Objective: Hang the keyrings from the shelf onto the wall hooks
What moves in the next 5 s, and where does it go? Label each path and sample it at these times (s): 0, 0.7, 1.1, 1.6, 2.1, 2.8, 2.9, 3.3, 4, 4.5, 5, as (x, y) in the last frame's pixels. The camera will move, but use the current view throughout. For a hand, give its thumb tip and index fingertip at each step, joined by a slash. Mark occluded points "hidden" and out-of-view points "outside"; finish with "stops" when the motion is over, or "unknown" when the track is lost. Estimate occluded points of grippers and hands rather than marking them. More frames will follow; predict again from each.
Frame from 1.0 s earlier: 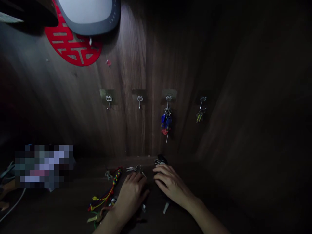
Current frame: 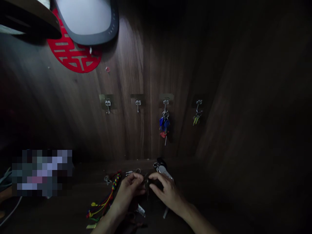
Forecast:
small brass keys on a ring: (147, 185) (147, 186) (151, 181) (161, 172) (170, 163) (202, 120) (199, 119) stops
left hand: (145, 177)/(142, 182) (145, 178)/(145, 181) (151, 187)/(149, 184) (149, 183)/(148, 187) (140, 175)/(140, 175) (141, 179)/(143, 178) (141, 179)/(143, 178) (141, 179)/(142, 178) (130, 173)/(133, 171) (122, 173)/(127, 171) (130, 182)/(131, 181)
right hand: (152, 185)/(149, 181) (154, 184)/(149, 179) (154, 181)/(152, 177) (154, 181)/(151, 180) (174, 158)/(173, 160) (201, 109)/(201, 112) (200, 111)/(200, 114) (203, 118)/(200, 119) (178, 151)/(176, 149) (156, 178)/(152, 180) (153, 185)/(149, 188)

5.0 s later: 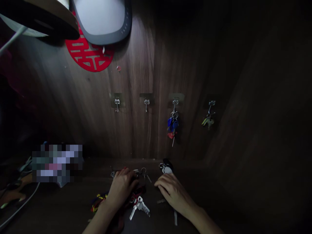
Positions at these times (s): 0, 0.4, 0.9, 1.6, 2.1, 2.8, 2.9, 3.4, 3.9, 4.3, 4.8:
small dull keys on a ring: hidden hidden (148, 180) (149, 183) (151, 182) (152, 184) (152, 187) (159, 180) (223, 135) (220, 118) (214, 120)
left hand: (136, 180)/(137, 180) (138, 172)/(140, 176) (145, 174)/(145, 177) (149, 177)/(149, 180) (150, 179)/(151, 176) (156, 186)/(156, 190) (156, 186)/(155, 191) (155, 185)/(155, 184) (151, 181)/(152, 179) (150, 182)/(151, 181) (148, 180)/(149, 179)
right hand: (159, 185)/(155, 189) (159, 183)/(154, 187) (155, 182)/(151, 177) (153, 185)/(153, 184) (157, 181)/(156, 184) (157, 181)/(152, 181) (156, 185)/(151, 185) (166, 176)/(164, 178) (222, 126)/(221, 129) (218, 108)/(218, 112) (216, 118)/(214, 120)

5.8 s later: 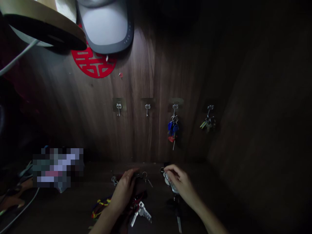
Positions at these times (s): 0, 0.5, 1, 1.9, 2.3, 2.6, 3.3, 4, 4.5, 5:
bunch of round-headed silver keys: (143, 177) (147, 184) (148, 186) (150, 183) (151, 184) (152, 183) (151, 185) (160, 179) (205, 136) (209, 124)
left hand: (134, 177)/(139, 170) (140, 185)/(145, 182) (141, 181)/(145, 185) (149, 180)/(149, 178) (148, 178)/(148, 176) (151, 184)/(152, 177) (147, 176)/(152, 182) (154, 188)/(155, 192) (154, 192)/(156, 197) (155, 196)/(157, 201)
right hand: (167, 170)/(164, 172) (158, 185)/(153, 188) (157, 185)/(152, 189) (154, 186)/(152, 187) (157, 182)/(155, 185) (157, 180)/(156, 185) (158, 179)/(158, 185) (167, 171)/(167, 175) (210, 127)/(210, 130) (213, 116)/(215, 119)

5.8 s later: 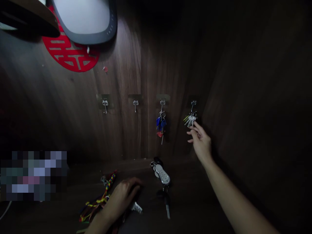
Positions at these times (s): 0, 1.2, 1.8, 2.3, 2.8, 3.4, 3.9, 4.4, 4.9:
bunch of square-headed silver keys: (137, 207) (137, 198) (136, 194) (141, 184) (140, 177) (143, 180) (183, 146) (194, 118) (193, 120)
keys with multicoloured braided cords: (99, 203) (105, 202) (99, 197) stops
left hand: (140, 187)/(144, 187) (110, 193)/(122, 187) (133, 188)/(137, 189) (140, 189)/(144, 181) (140, 176)/(144, 177) (142, 179)/(144, 175) (144, 189)/(146, 186) (143, 195)/(147, 193) (143, 196)/(148, 194)
right hand: (191, 130)/(193, 121) (143, 199)/(140, 201) (142, 192)/(140, 194) (145, 180)/(143, 183) (144, 179)/(143, 175) (151, 177)/(149, 180) (187, 139)/(186, 141) (199, 110)/(198, 112) (199, 119)/(198, 119)

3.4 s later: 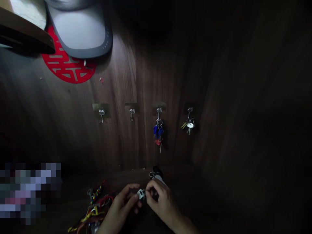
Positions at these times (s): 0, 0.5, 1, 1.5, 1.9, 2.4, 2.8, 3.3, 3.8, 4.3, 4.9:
bunch of square-headed silver keys: (141, 194) (182, 154) (192, 125) stops
black-headed car key: (166, 215) (166, 215) (166, 215) (166, 215) (166, 215) (166, 215) (166, 215) (158, 217) (156, 221) (143, 194) (150, 204)
keyring with grey oval fob: (159, 180) (159, 180) (159, 180) (159, 180) (159, 180) (158, 184) (161, 186) (156, 192) (163, 198) (179, 208) (179, 208)
left hand: (139, 194)/(141, 188) (141, 205)/(144, 201) (141, 212)/(146, 209) (141, 213)/(146, 211) (139, 212)/(144, 212) (125, 197)/(131, 193) (131, 202)/(137, 195) (147, 231)/(154, 232) (137, 220)/(144, 219) (132, 194)/(130, 196) (133, 193)/(132, 191)
right hand: (149, 191)/(147, 194) (185, 148)/(184, 149) (196, 117)/(195, 119) (196, 126)/(195, 126) (180, 157)/(177, 155) (160, 187)/(155, 185) (161, 188)/(158, 180) (157, 194)/(154, 192) (168, 190)/(167, 198) (156, 193)/(150, 187) (151, 195)/(149, 200)

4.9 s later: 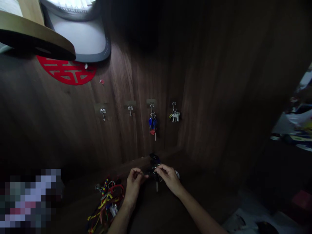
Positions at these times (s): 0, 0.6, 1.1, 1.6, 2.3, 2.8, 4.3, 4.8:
black-headed car key: (156, 177) (156, 181) (153, 186) (147, 174) (133, 132) (133, 130) stops
keyring with black fob: (155, 159) (155, 159) (155, 159) (155, 159) (155, 159) (155, 159) (149, 170) (147, 175)
left hand: (143, 171)/(141, 171) (155, 181)/(157, 178) (154, 178)/(154, 179) (140, 169)/(142, 169) (143, 171)/(145, 172) (143, 171)/(145, 173) (145, 172)/(147, 172) (143, 169)/(144, 171)
right hand: (157, 168)/(155, 173) (156, 170)/(157, 175) (158, 173)/(153, 170) (147, 159)/(146, 164) (134, 118)/(133, 122) (141, 132)/(139, 132) (155, 166)/(153, 169) (152, 170)/(148, 173)

